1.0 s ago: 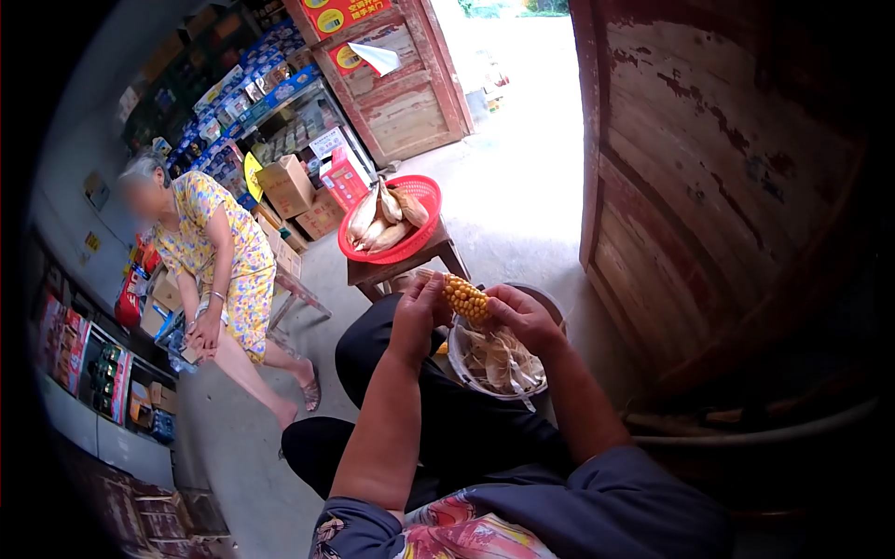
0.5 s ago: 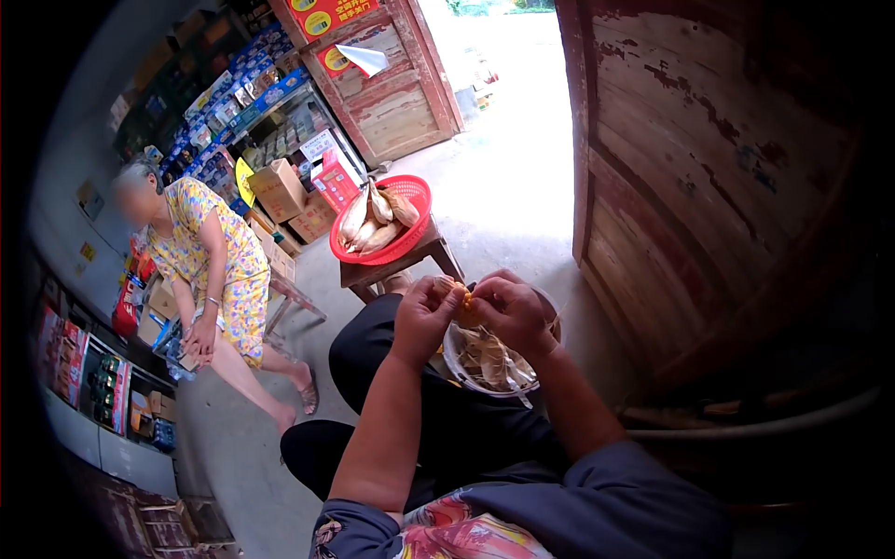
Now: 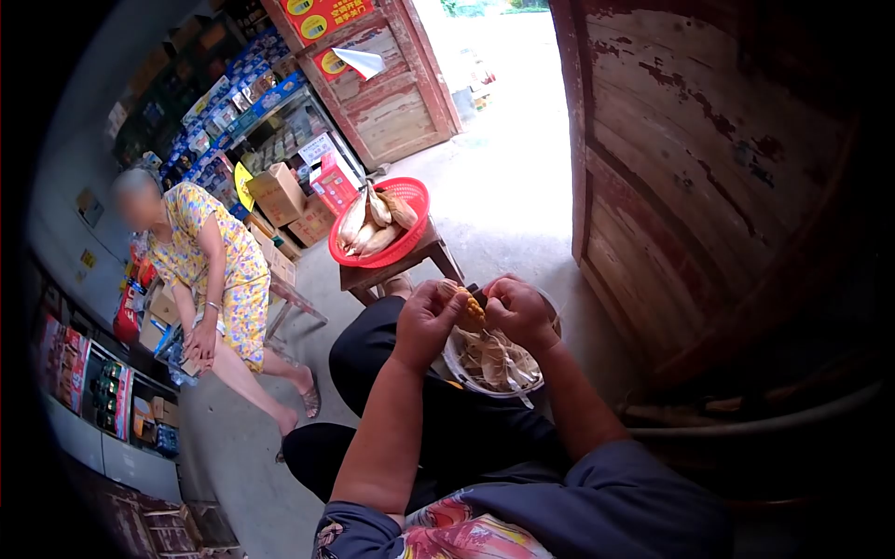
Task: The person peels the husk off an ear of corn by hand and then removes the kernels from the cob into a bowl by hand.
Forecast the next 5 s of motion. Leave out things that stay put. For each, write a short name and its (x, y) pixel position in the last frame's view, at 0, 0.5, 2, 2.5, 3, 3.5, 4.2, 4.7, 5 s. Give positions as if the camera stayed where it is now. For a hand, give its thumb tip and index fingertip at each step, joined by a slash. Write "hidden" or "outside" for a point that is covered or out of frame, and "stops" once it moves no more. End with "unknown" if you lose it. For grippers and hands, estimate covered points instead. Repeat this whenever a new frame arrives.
left hand: (464, 296)/(457, 291) (440, 285)/(447, 286) (448, 290)/(453, 297) (429, 281)/(441, 286) (440, 287)/(450, 292) (440, 285)/(446, 295) (450, 291)/(451, 298) stops
right hand: (490, 301)/(493, 303) (484, 300)/(483, 297) (488, 302)/(489, 301) (487, 295)/(481, 297) (478, 306)/(477, 308) (479, 306)/(481, 303) (478, 318)/(481, 314) (478, 312)/(479, 310) (484, 306)/(482, 303)

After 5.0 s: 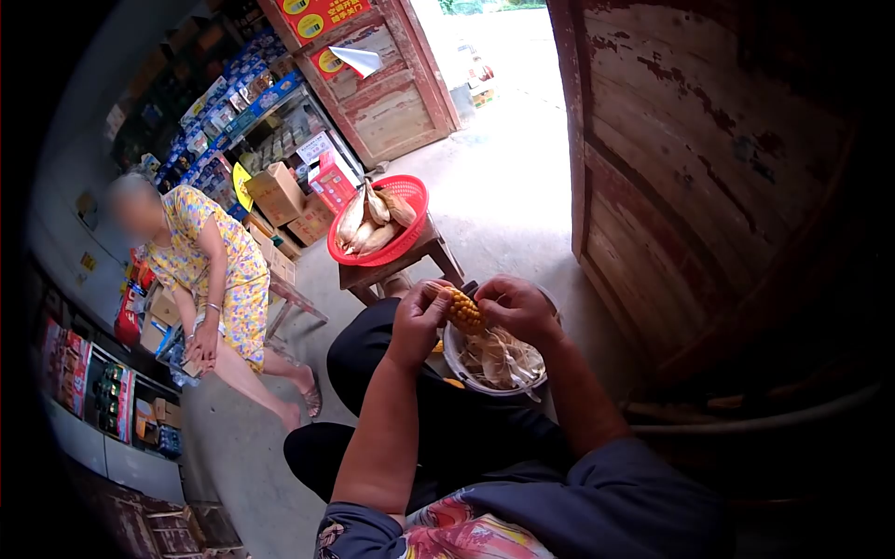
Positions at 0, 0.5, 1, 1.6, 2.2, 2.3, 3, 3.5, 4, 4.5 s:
left hand: (447, 292)/(451, 288) (455, 298)/(456, 290) (443, 294)/(449, 288) (426, 287)/(437, 288) (419, 283)/(429, 279) (419, 284)/(429, 279) (443, 295)/(446, 288) (438, 292)/(444, 288) (443, 296)/(447, 291) (422, 284)/(428, 295)

